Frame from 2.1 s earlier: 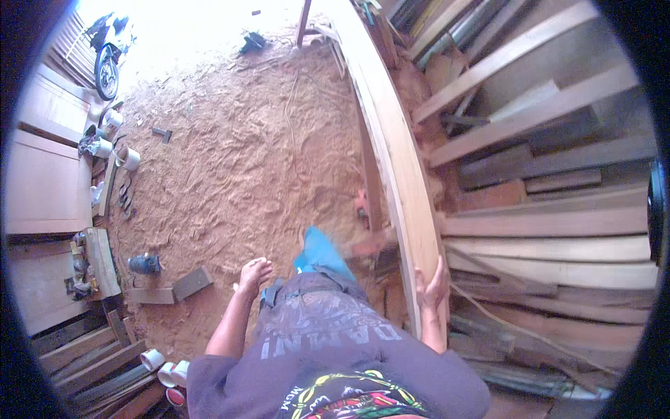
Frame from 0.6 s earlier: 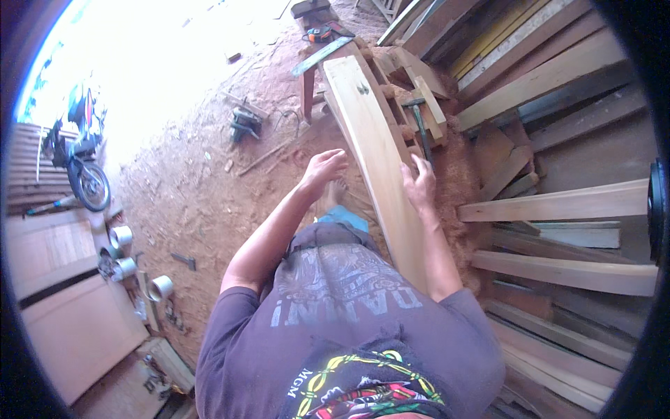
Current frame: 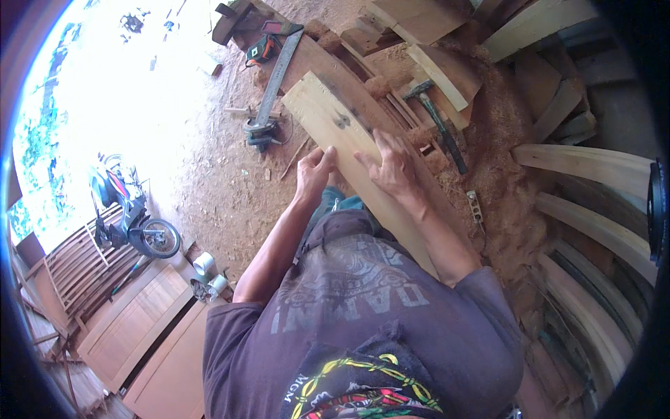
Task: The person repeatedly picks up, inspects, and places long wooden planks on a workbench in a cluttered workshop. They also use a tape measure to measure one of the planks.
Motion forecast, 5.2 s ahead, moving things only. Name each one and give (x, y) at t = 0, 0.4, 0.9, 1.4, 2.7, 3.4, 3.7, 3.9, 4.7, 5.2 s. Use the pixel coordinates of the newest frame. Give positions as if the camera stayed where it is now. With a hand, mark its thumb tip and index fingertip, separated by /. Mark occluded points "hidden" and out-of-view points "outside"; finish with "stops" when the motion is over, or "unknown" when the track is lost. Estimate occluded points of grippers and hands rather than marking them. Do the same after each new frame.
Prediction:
long pale wooden plank: (385, 199) (385, 196) (380, 187) (365, 189) (327, 203) (327, 203) (327, 203) (327, 203) (327, 203) (334, 177)
metal try square with dark handle: (283, 65) (283, 65) (283, 65) (283, 65) (336, 165) (319, 186) (319, 186) (319, 186) (301, 162) (283, 44)
left hand: (331, 149)/(338, 153) (336, 150)/(334, 161) (352, 148)/(358, 142) (315, 134)/(329, 132) (268, 159)/(286, 153) (272, 190)/(283, 191) (274, 190)/(285, 191) (274, 190)/(285, 191) (252, 178)/(260, 176) (251, 48)/(258, 47)
right hand: (358, 155)/(378, 131) (360, 154)/(379, 131) (360, 140)/(381, 123) (354, 142)/(375, 131) (352, 142)/(349, 138) (370, 143)/(373, 133) (369, 144)/(373, 135) (369, 143)/(373, 134) (372, 145)/(379, 130) (371, 164)/(391, 144)

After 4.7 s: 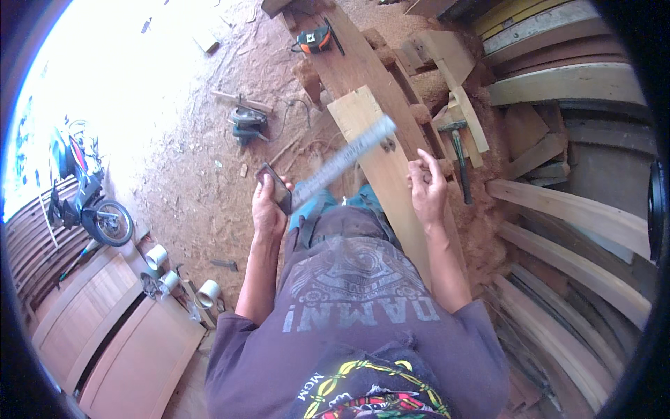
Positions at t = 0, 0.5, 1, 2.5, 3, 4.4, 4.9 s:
long pale wooden plank: (402, 204) (401, 193) (387, 193) (431, 229) (425, 233) (453, 316) (451, 299)
metal try square with dark handle: (333, 168) (346, 40) (360, 43) (379, 45) stops
left hand: (264, 173)/(273, 173) (307, 32)/(312, 34) (337, 53)/(320, 48) (327, 99)/(324, 101) (319, 95)/(318, 99) (380, 186)/(430, 170) (386, 180)/(430, 164)
right hand: (409, 165)/(415, 153) (400, 182)/(421, 167) (405, 182)/(422, 170) (387, 183)/(409, 166) (384, 185)/(407, 165) (370, 274)/(370, 272) (418, 330)/(426, 329)

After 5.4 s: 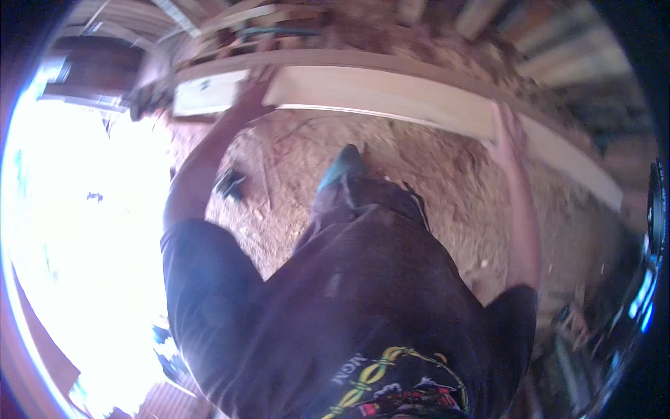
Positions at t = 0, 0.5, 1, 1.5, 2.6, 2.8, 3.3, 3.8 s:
long pale wooden plank: (403, 96) (369, 89) (368, 89) (435, 111) (562, 153) (564, 156) (585, 164) (612, 205)
left hand: (275, 108)/(277, 65) (287, 110)/(293, 63) (289, 111)/(294, 65) (271, 112)/(271, 67) (583, 184)/(598, 161) (588, 184)/(601, 164) (589, 186)/(604, 165) (590, 196)/(606, 170)
right hand: (486, 138)/(496, 102) (498, 144)/(506, 104) (496, 142)/(504, 104) (457, 161)/(479, 140) (442, 261)/(436, 262) (457, 265)/(453, 266) (514, 253)/(509, 252) (612, 214)/(608, 209)

